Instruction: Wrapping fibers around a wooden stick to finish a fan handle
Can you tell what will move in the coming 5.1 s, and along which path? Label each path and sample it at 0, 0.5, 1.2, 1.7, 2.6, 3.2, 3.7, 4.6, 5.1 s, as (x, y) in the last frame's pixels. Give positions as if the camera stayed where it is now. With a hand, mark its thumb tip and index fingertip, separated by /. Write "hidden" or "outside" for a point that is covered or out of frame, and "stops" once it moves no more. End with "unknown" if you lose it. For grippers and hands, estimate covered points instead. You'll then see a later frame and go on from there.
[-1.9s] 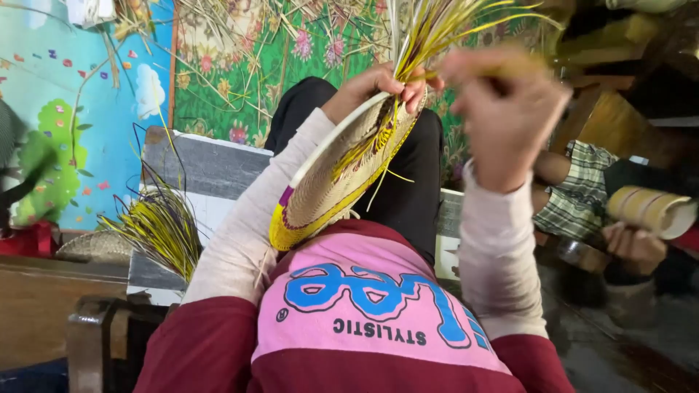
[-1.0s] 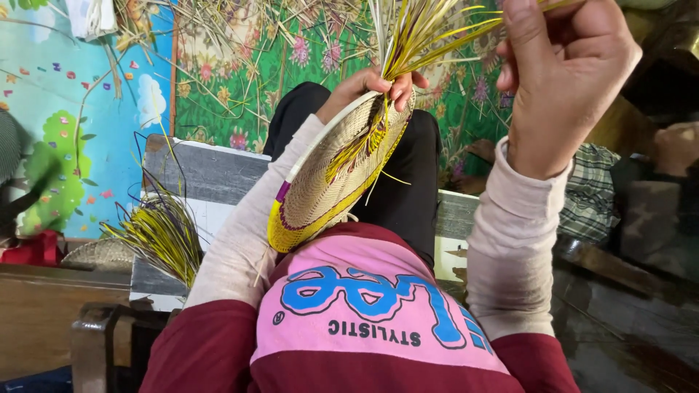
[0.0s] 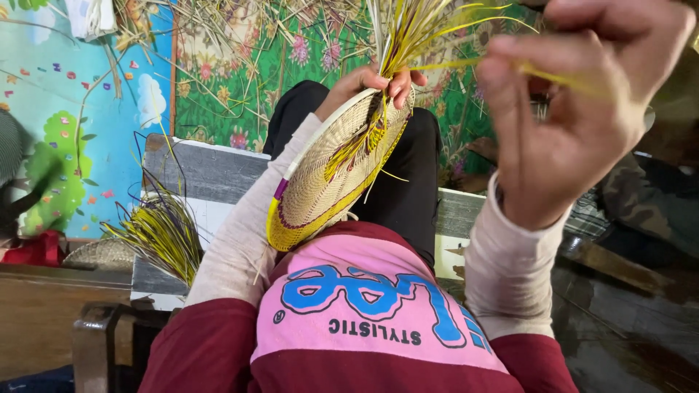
woven straw fan with fiber handle: (347, 156) (338, 154) (342, 155) (328, 163) (319, 180) (310, 234) (316, 229) (325, 202) (259, 191)
left hand: (382, 80)/(390, 97) (361, 74)/(376, 77) (382, 63)/(390, 83) (387, 62)/(394, 87) (405, 103)/(404, 122) (389, 182)/(357, 175) (394, 177)/(364, 177) (408, 139)/(403, 129) (315, 84)/(335, 70)
right hand: (477, 45)/(497, 47) (381, 203)/(382, 193) (376, 220)/(371, 211) (492, 144)/(506, 135) (416, 158)/(418, 155) (475, 98)/(456, 141) (504, 101)/(486, 128) (514, 86)/(497, 48) (411, 145)/(404, 126)

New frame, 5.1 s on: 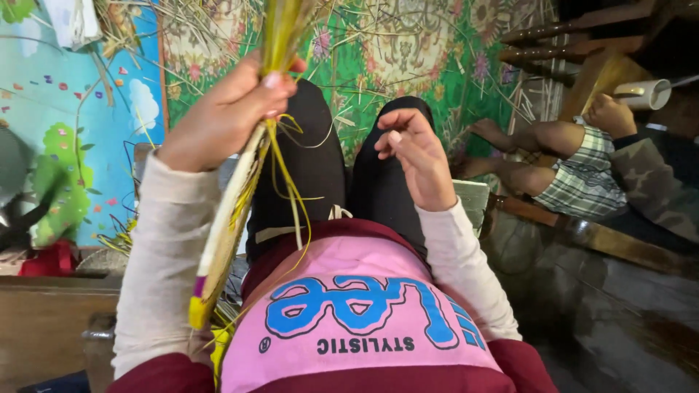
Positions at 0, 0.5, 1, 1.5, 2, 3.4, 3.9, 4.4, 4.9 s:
woven straw fan with fiber handle: (235, 202) (230, 226) (236, 234) (237, 234) (261, 228) (293, 218) (299, 219) (300, 224) (300, 227)
left hand: (283, 85)/(304, 67) (260, 119)/(285, 104) (276, 146)/(301, 130) (282, 116)/(281, 117) (302, 95)/(308, 105) (354, 112)/(359, 105) (348, 104)/(360, 80) (362, 125)/(328, 65) (366, 107)/(380, 138)
right hand: (395, 139)/(388, 119) (371, 72)/(370, 70) (404, 4)/(399, 3) (456, 16)/(465, 2) (495, 92)/(510, 85) (485, 219)/(489, 206) (384, 140)/(374, 111) (356, 124)/(346, 104) (377, 138)/(384, 137)

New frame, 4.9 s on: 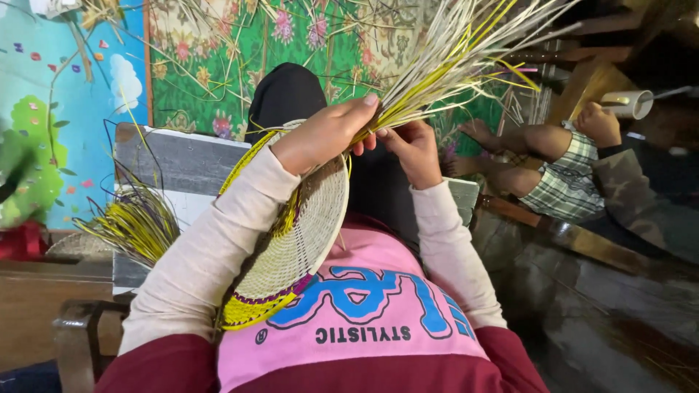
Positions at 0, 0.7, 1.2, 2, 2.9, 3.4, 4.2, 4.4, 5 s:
woven straw fan with fiber handle: (297, 216) (295, 221) (286, 225) (284, 232) (279, 221) (282, 229) (273, 186) (257, 163) (263, 170)
left hand: (375, 96)/(384, 130) (383, 130)/(374, 135) (373, 132)/(365, 130) (369, 125)/(365, 126) (362, 126)/(361, 142) (387, 157)/(383, 149) (355, 126)/(349, 118) (360, 132)/(359, 118) (372, 161)/(372, 145)
right hand: (379, 130)/(386, 130) (368, 102)/(376, 100) (364, 108)/(373, 107) (398, 161)/(378, 131) (364, 136)/(372, 130) (400, 120)/(416, 100) (371, 144)/(367, 132) (366, 149)/(363, 140) (384, 167)/(386, 163)

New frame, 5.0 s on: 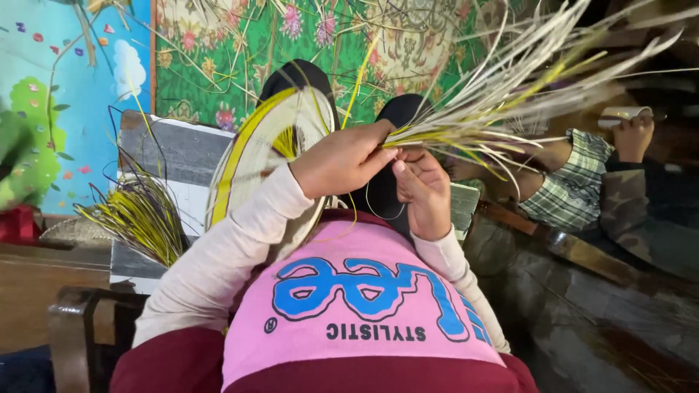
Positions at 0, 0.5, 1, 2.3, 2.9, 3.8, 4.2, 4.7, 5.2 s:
woven straw fan with fiber handle: (278, 158) (279, 163) (283, 168) (269, 154) (275, 162) (280, 159) (273, 161) (275, 156) (269, 177)
left hand: (391, 153)/(390, 138) (374, 143)/(377, 167) (383, 144)/(378, 120) (391, 118)/(380, 122) (401, 147)/(398, 141) (397, 129)/(391, 113) (392, 131)/(394, 119) (386, 109)/(381, 104) (383, 88)/(377, 86)
right hand: (399, 160)/(401, 156) (395, 165)/(402, 158) (406, 183)/(391, 156) (388, 149)/(395, 134) (427, 116)/(414, 101) (429, 138)/(433, 136) (411, 156)/(401, 137) (405, 154)/(409, 126) (390, 125)/(390, 129)

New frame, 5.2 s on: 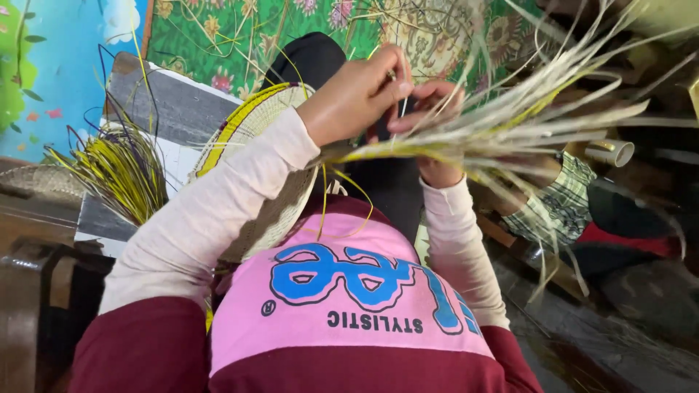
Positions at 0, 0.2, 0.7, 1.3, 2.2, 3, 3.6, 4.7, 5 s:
woven straw fan with fiber handle: (268, 158) (271, 136) (87, 51) (268, 138) (276, 149) (270, 149) (267, 151) (278, 148) (276, 147)
left hand: (405, 88)/(399, 85) (405, 98)/(401, 73) (309, 74)/(286, 71) (408, 145)/(393, 135) (418, 149)/(403, 138) (412, 126)/(416, 128) (412, 126)/(405, 132) (432, 164)/(432, 149) (427, 154)/(426, 140)
right hand: (400, 127)/(399, 131) (411, 97)/(433, 72) (348, 89)/(346, 74) (398, 138)/(410, 124) (427, 148)/(435, 150) (420, 170)/(425, 155) (405, 150)/(410, 143) (444, 124)/(465, 125) (444, 133)/(464, 136)

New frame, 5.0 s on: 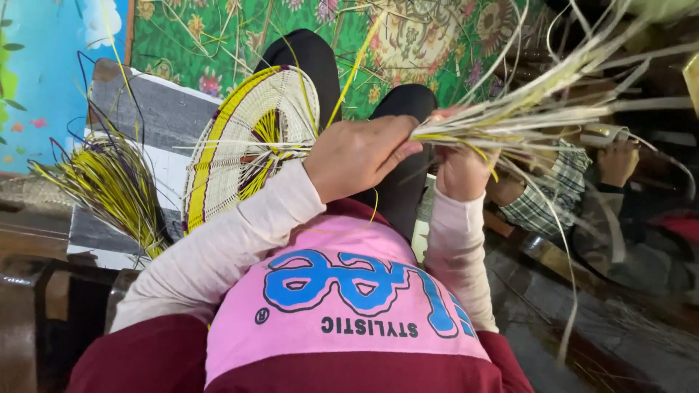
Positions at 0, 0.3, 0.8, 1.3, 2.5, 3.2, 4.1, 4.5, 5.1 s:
woven straw fan with fiber handle: (262, 145) (253, 139) (251, 147) (229, 169) (239, 143) (239, 146) (244, 159) stops
left hand: (414, 146)/(413, 131) (403, 128)/(408, 108) (403, 125)/(407, 126) (393, 122)/(391, 126) (406, 130)/(401, 99) (411, 134)/(410, 131) (433, 169)/(430, 142) (433, 157)/(428, 139) (434, 160)/(422, 146)
right hand: (434, 123)/(454, 125) (429, 154)/(421, 139) (421, 160)/(416, 145) (400, 153)/(400, 146) (427, 143)/(440, 139) (423, 170)/(419, 150) (455, 164)/(449, 135) (433, 144)/(450, 142) (430, 117)/(450, 114)

